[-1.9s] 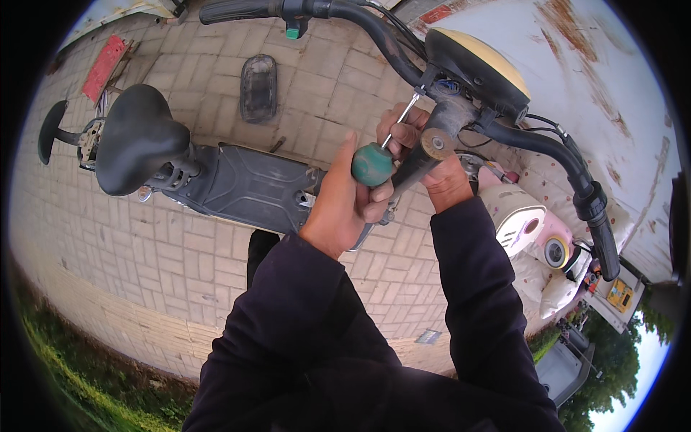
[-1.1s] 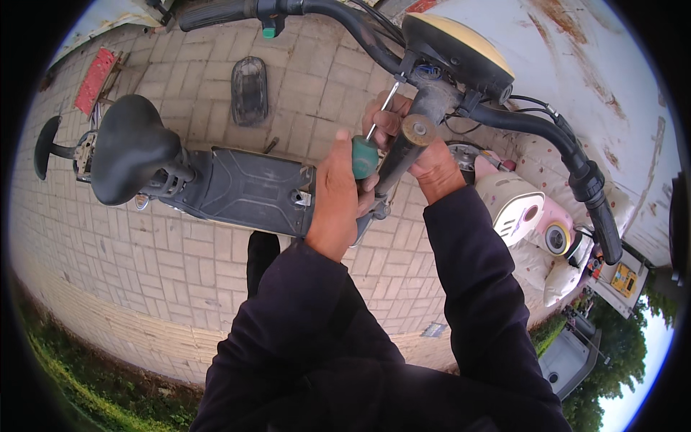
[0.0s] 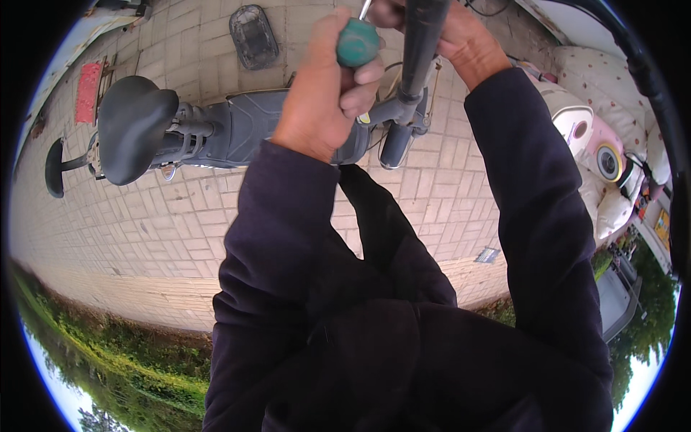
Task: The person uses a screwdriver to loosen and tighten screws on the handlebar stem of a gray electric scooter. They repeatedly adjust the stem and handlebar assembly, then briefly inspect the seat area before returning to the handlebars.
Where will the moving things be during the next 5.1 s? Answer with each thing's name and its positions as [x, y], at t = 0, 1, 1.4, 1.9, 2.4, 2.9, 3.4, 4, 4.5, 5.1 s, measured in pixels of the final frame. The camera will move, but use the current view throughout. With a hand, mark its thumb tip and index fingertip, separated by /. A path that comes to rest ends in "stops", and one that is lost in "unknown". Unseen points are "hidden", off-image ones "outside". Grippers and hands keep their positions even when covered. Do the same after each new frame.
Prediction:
green-handled screwdriver: [358, 37] [375, 37] [386, 29] [384, 32] [364, 5] outside outside outside outside outside
left hand: [335, 17]/[378, 46] [363, 16]/[381, 43] [386, 15]/[395, 34] [385, 19]/[394, 36] outside outside outside outside outside outside
right hand: outside outside outside [573, 38]/[565, 22] unknown

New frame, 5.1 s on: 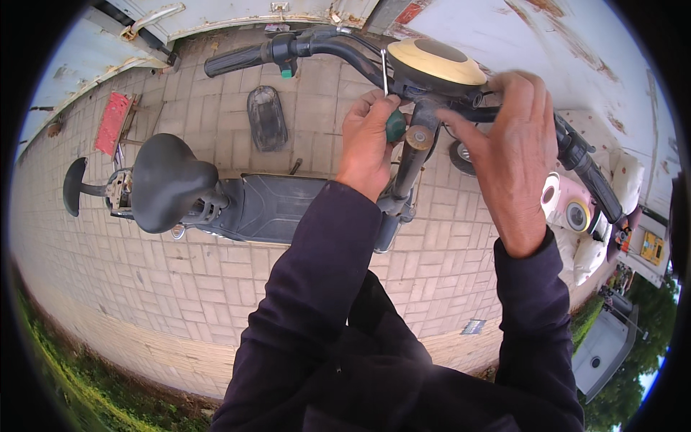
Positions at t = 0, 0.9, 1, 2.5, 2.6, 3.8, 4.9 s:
green-handled screwdriver: [391, 113] [392, 113] [393, 113] [354, 112] [357, 111] [390, 113] [406, 115]
black and cream scooter display housing: [436, 69] [436, 59] [436, 59] [433, 66] [433, 66] [433, 66] [433, 54]
left hand: [393, 96]/[392, 97] [394, 97]/[401, 92] [392, 97]/[399, 92] [362, 95]/[371, 94] [358, 96]/[363, 94] [389, 93]/[395, 84] [404, 93]/[412, 91]
right hand: [460, 104]/[493, 87] [428, 67]/[467, 54] [425, 65]/[463, 51] [418, 114]/[423, 97] [420, 115]/[424, 97] [435, 114]/[429, 114] [434, 69]/[441, 38]

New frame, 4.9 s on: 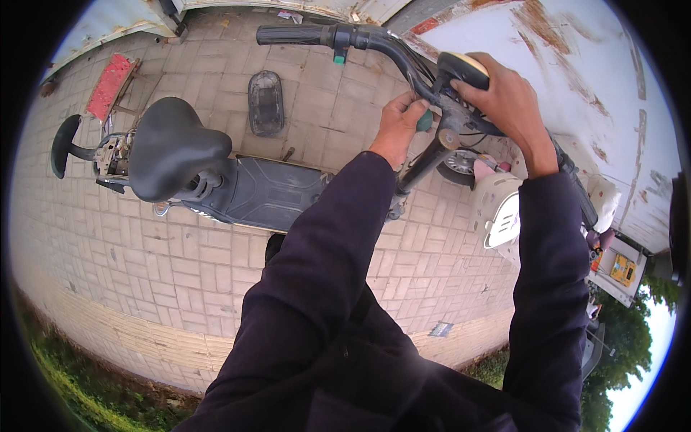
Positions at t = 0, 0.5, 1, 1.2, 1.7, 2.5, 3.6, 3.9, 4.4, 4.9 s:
green-handled screwdriver: [423, 120] [422, 118] [425, 121] [420, 120] [416, 117] [421, 117] [392, 126] [423, 118] [419, 112] [422, 110]
black and cream scooter display housing: [462, 73] [462, 78] [473, 82] [473, 82] [473, 82] [458, 73] [468, 76] [466, 75] [482, 84] [467, 73]
left hand: [425, 100]/[432, 99] [425, 98]/[430, 98] [424, 97]/[428, 99] [421, 98]/[424, 97] [419, 91]/[425, 93] [422, 91]/[430, 93] [402, 110]/[410, 106] [430, 91]/[435, 94] [428, 89]/[429, 93] [426, 88]/[427, 93]
right hand: [461, 86]/[469, 60] [459, 84]/[465, 55] [474, 135]/[484, 142] [466, 127]/[459, 135] [455, 126]/[453, 115] [460, 88]/[475, 63] [480, 89]/[505, 79] [482, 95]/[488, 67] [500, 107]/[495, 79] [484, 89]/[468, 64]

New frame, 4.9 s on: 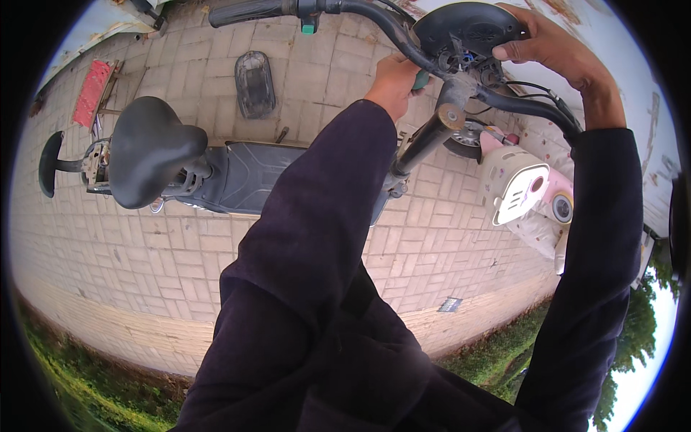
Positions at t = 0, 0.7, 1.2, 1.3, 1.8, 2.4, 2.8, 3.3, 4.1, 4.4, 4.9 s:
green-handled screwdriver: [420, 80] [383, 61] [377, 59] [378, 58] [388, 65] [383, 63] [372, 62] [360, 74] [340, 98] [317, 123] [284, 251]
black and cream scooter display housing: [470, 35] [445, 30] [440, 31] [438, 33] [446, 36] [438, 40] [435, 42] [408, 49] [361, 55] [376, 58] [376, 58]
left hand: [423, 54]/[425, 61] [415, 64]/[404, 54] [407, 64]/[397, 53] [407, 65]/[397, 53] [417, 71]/[403, 42] [413, 76]/[404, 50] [398, 60]/[396, 48] [363, 44]/[374, 54] [328, 64]/[355, 73] [321, 104]/[332, 108] [289, 239]/[293, 243]
right hand: [492, 54]/[471, 26] [478, 49]/[485, 28] [462, 54]/[464, 29] [460, 59]/[465, 38] [459, 55]/[457, 31] [453, 62]/[470, 45] [457, 57]/[470, 34] [433, 58]/[425, 34] [409, 45]/[413, 27] [455, 162]/[454, 151] [328, 259]/[327, 249]

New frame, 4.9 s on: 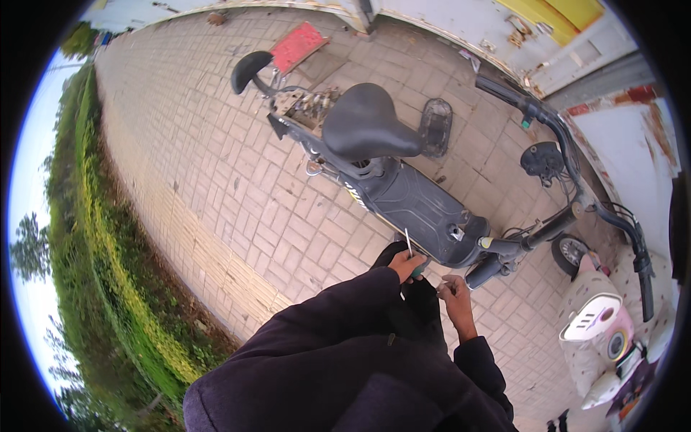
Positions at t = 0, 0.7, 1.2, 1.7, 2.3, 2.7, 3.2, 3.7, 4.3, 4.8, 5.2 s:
green-handled screwdriver: [413, 262] [273, 261] [210, 254] [189, 185] [189, 87] [225, 48] outside [353, 24] [378, 15] [410, 14] [422, 45]
left hand: [424, 255]/[422, 261] [270, 249]/[276, 254] [205, 244]/[211, 249] [189, 173]/[192, 179] [195, 85]/[195, 89] [229, 50]/[228, 52] outside [350, 31]/[349, 29] [374, 21]/[372, 20] [407, 24]/[406, 19] [416, 52]/[417, 49]
right hand: [442, 286]/[444, 279] [400, 184]/[423, 169] [376, 153]/[411, 134] [384, 161]/[424, 158] [373, 168]/[408, 170] [356, 162]/[391, 165] [342, 137]/[378, 147] [338, 123]/[365, 142] [327, 126]/[358, 150] [333, 60]/[341, 69] [296, 52]/[299, 58]

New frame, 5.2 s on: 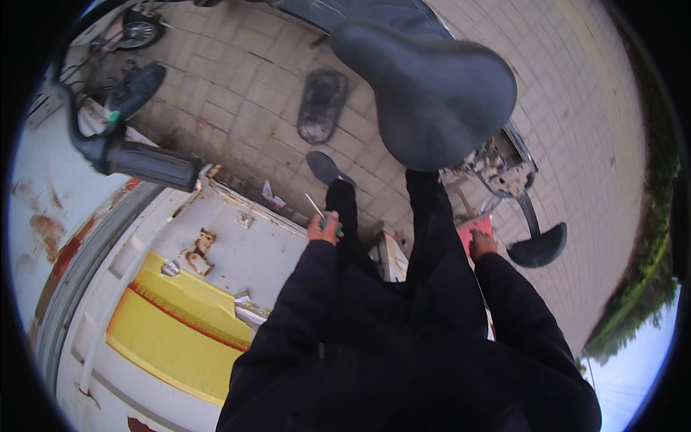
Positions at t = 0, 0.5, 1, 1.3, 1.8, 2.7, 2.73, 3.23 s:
green-handled screwdriver: [324, 221] [309, 228] [316, 211] [321, 207] [317, 217] [285, 204] [285, 203] [266, 175]
red folding stool: [474, 232] [486, 235] [466, 253] hidden hidden [379, 221] [378, 222] [375, 228]
left hand: [334, 212]/[331, 215] [317, 219]/[317, 224] [324, 202]/[318, 209] [328, 201]/[322, 206] [323, 210]/[316, 216] [292, 196]/[288, 201] [291, 195]/[288, 200] [273, 164]/[274, 168]
right hand: [471, 241]/[470, 232] [460, 220]/[460, 212] [427, 128]/[428, 121] [439, 116]/[441, 109] [467, 124]/[472, 117] [503, 157]/[508, 147] [503, 157]/[508, 147] [491, 147]/[497, 137]

